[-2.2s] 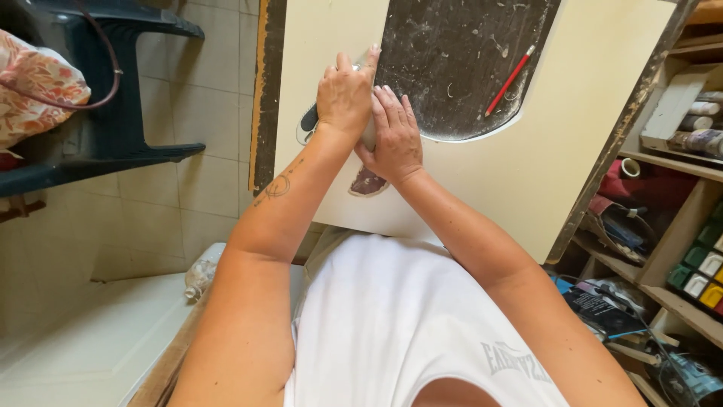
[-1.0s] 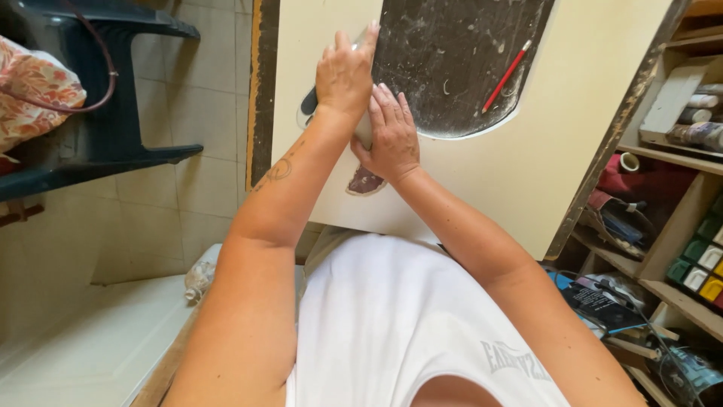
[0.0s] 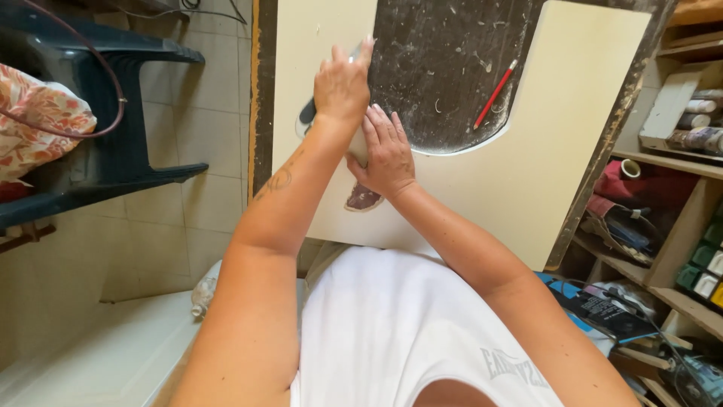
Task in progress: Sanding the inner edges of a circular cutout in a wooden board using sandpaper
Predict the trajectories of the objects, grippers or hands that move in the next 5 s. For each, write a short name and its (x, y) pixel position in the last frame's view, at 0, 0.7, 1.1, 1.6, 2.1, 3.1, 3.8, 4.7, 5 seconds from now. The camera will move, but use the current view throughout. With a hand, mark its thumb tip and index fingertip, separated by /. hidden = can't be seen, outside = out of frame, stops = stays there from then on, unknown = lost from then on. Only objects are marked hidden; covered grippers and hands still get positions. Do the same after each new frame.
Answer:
utility knife with black and white handle: (312, 109) (310, 59) (282, 169) (291, 172) (291, 194) hidden hidden (267, 40) (283, 43)
left hand: (348, 74)/(368, 37) (348, 34)/(358, 32) (332, 129)/(344, 108) (345, 140)/(354, 114) (334, 151)/(344, 123) (178, 211)/(192, 187) (146, 108)/(176, 114) (312, 84)/(348, 109) (326, 97)/(353, 110)
right hand: (348, 151)/(362, 113) (350, 153)/(361, 115) (353, 147)/(362, 121) (358, 144)/(364, 126) (361, 141)/(371, 123) (307, 156)/(343, 131) (313, 156)/(345, 153) (311, 166)/(358, 171) (317, 164)/(358, 170)

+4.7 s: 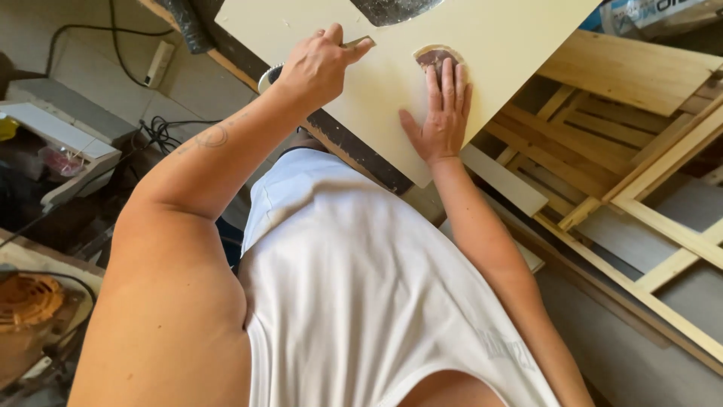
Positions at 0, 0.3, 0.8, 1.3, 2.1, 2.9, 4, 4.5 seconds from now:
utility knife with black and white handle: (275, 76) (282, 66) (281, 55) (287, 55) (294, 56) (282, 59) (288, 61) (322, 55)
left hand: (331, 60)/(370, 39) (347, 54)/(372, 36) (353, 49)/(369, 35) (358, 47)/(379, 33) (368, 47)/(376, 39) (354, 53)/(373, 39) (361, 51)/(373, 41) (391, 49)/(401, 32)

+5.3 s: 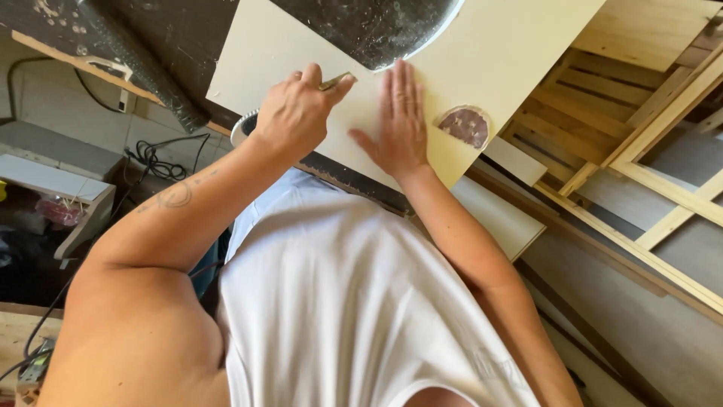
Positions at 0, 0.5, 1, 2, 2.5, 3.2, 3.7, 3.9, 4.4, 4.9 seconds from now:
utility knife with black and white handle: (251, 123) (270, 117) (275, 115) (275, 115) (289, 113) (283, 117) (291, 114) (283, 116) (293, 112) (263, 99)
left hand: (316, 105)/(351, 76) (341, 99)/(363, 77) (350, 97)/(365, 76) (349, 98)/(368, 77) (365, 91)/(376, 71) (359, 95)/(370, 77) (364, 95)/(376, 74) (356, 96)/(366, 80) (368, 94)/(377, 72) (322, 60)/(360, 11)
right hand: (345, 130)/(389, 72) (380, 133)/(399, 96) (380, 133)/(399, 95) (380, 133)/(398, 96) (381, 133)/(398, 95) (380, 132)/(398, 96) (379, 134)/(397, 95) (379, 134)/(396, 97) (381, 133)/(398, 95) (365, 101)/(415, 51)

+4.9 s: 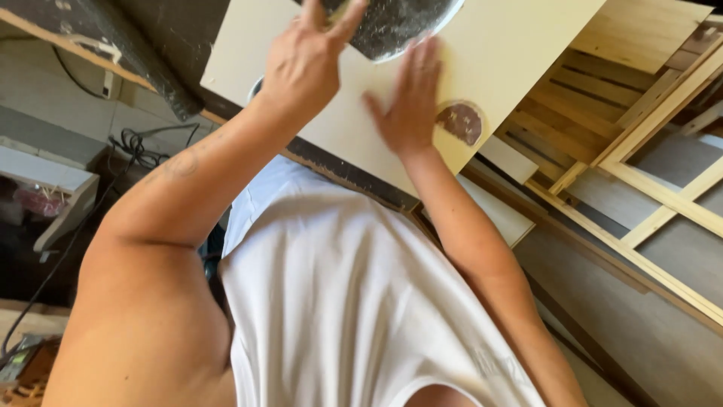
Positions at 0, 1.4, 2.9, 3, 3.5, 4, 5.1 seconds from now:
utility knife with black and white handle: (259, 87) (310, 73) hidden (304, 77) (362, 75) stops
left hand: (321, 48)/outside (297, 92)/(331, 63) (290, 88)/(316, 56) (294, 96)/(322, 67) (357, 101)/(370, 73) (354, 101)/(365, 79) (352, 99)/(361, 82)
right hand: (363, 92)/(415, 42) (372, 86)/(381, 50) (287, 169)/(277, 123) (320, 132)/(345, 80) (369, 115)/(427, 67) stops

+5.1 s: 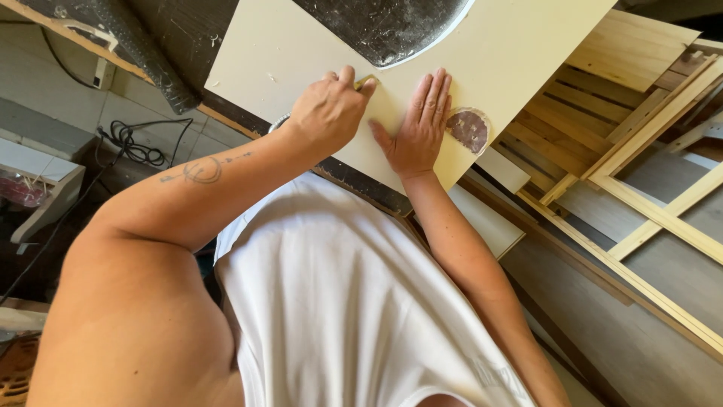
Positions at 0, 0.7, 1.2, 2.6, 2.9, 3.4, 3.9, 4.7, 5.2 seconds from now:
left hand: (354, 104)/(364, 87) (366, 111)/(378, 80) (364, 105)/(375, 83) (342, 106)/(374, 79) (359, 101)/(378, 80) (364, 104)/(380, 83) (368, 100)/(380, 81) (365, 102)/(374, 88) (365, 101)/(376, 86)
right hand: (370, 122)/(429, 77) (371, 122)/(429, 77) (371, 121)/(427, 78) (369, 139)/(377, 105) (382, 125)/(411, 85) stops

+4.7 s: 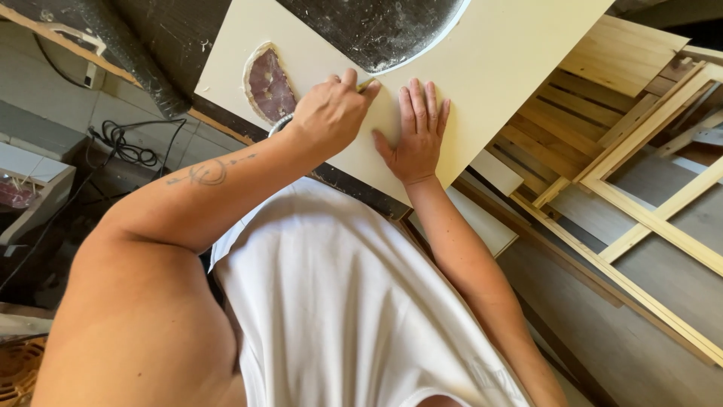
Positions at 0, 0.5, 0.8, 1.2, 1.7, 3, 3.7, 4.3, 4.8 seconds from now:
utility knife with black and white handle: (363, 85) (366, 82) (369, 81) (367, 82) (387, 75) (388, 75) (333, 86) (342, 86) (345, 83)
left hand: (358, 105)/(367, 91) (358, 104)/(369, 89) (360, 103)/(370, 88) (360, 104)/(370, 87) (381, 97)/(392, 78) (381, 99)/(392, 79) (317, 106)/(352, 79) (326, 104)/(356, 83) (335, 100)/(354, 84)
right hand: (374, 129)/(404, 90) (375, 128)/(404, 89) (376, 129)/(404, 89) (375, 129)/(404, 90) (376, 132)/(405, 88) (376, 131)/(404, 90) (382, 127)/(401, 89) (391, 118)/(418, 80) (390, 118)/(418, 79)

